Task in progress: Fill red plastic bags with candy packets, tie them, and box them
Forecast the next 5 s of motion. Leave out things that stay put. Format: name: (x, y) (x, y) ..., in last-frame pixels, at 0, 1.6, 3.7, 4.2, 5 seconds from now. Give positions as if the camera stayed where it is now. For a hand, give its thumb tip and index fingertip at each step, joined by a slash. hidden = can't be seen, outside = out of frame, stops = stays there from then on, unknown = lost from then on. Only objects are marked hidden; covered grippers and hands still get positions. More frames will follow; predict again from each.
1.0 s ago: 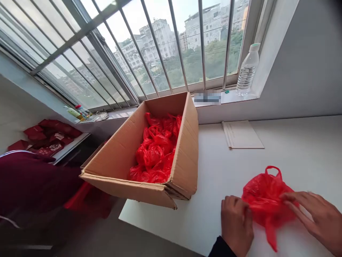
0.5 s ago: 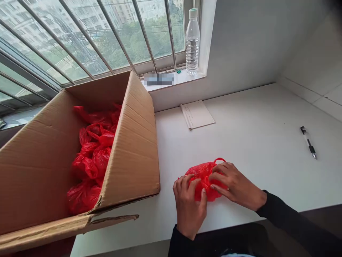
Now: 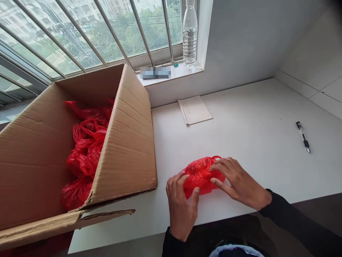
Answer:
red plastic bag with candy: (202, 176) (206, 178) (206, 183) (202, 187) (202, 189)
left hand: (191, 186)/(190, 178) (180, 196)/(179, 186) (172, 200)/(181, 199) (183, 192)/(164, 181) (179, 195)/(177, 189)
right hand: (215, 177)/(212, 174) (260, 178)/(261, 167) unknown

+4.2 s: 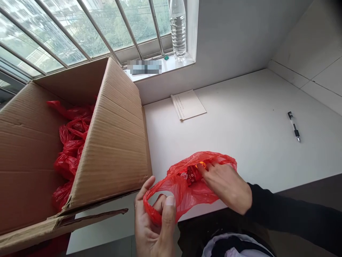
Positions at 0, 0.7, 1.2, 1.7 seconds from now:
red plastic bag with candy: (193, 183) (194, 185) (194, 183) (209, 185)
left hand: (171, 191)/(154, 180) (167, 194)/(167, 187) (173, 211)/(154, 184) (167, 222)/(169, 210)
right hand: (214, 175)/(202, 170) (188, 173)/(196, 174) (218, 178)/(207, 176) (274, 187)/(251, 189)

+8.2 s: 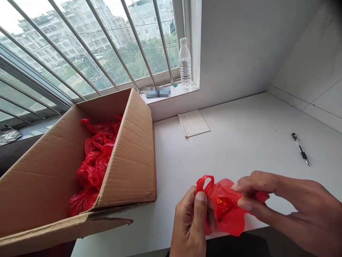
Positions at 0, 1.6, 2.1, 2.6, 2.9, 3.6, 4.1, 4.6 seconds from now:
red plastic bag with candy: (226, 207) hidden (213, 200) (213, 203) (209, 201) (208, 200) stops

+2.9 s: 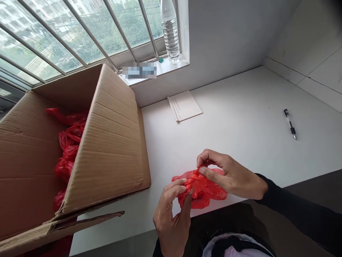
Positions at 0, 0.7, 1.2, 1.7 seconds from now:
left hand: (187, 193)/(186, 191) (184, 197)/(184, 188) (189, 195)/(187, 194) (178, 211)/(182, 219)
right hand: (201, 169)/(199, 170) (205, 160)/(202, 164) (203, 160)/(198, 168) (212, 145)/(207, 149)

